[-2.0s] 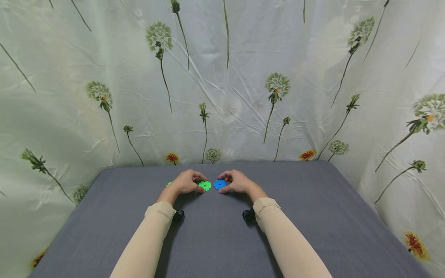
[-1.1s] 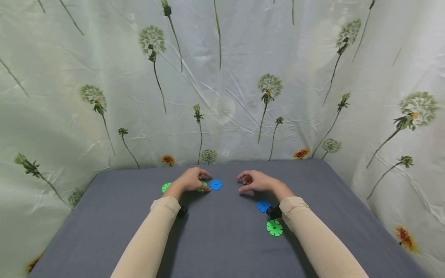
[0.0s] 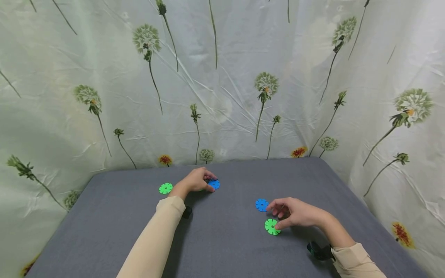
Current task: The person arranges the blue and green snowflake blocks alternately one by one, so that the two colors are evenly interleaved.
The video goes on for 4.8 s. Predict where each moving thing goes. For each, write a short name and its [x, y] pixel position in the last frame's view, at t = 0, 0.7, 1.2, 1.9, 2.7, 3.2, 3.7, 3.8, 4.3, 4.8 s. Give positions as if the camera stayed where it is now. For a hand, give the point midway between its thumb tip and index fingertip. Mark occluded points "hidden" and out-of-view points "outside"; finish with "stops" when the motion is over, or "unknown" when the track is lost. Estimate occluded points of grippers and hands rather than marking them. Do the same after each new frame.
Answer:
green snowflake block: [273, 226] [273, 226] [273, 227] [273, 226] [274, 225] [268, 205] [255, 188] [252, 186] [238, 182] [233, 182]
right hand: [269, 221] [271, 231] [272, 231] [270, 231] [270, 229] [265, 208] [251, 191] [248, 189] [234, 184] [229, 184]

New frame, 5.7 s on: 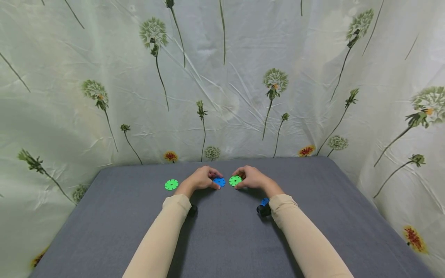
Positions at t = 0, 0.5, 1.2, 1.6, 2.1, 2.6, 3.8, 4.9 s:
left hand: [220, 183] [220, 183] [220, 183] [220, 183] [220, 183] [220, 184] [235, 181] [236, 182]
right hand: [231, 183] [231, 183] [231, 183] [233, 182] [242, 184] [253, 194] [268, 205] [267, 205]

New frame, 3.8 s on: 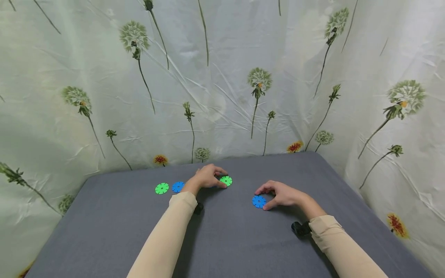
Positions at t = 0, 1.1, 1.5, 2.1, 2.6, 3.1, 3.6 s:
blue snowflake block: [259, 202] [260, 200] [259, 200] [256, 194] [248, 182] [245, 180] [240, 179]
right hand: [258, 203] [256, 203] [256, 204] [253, 197] [244, 185] [240, 181] [236, 180]

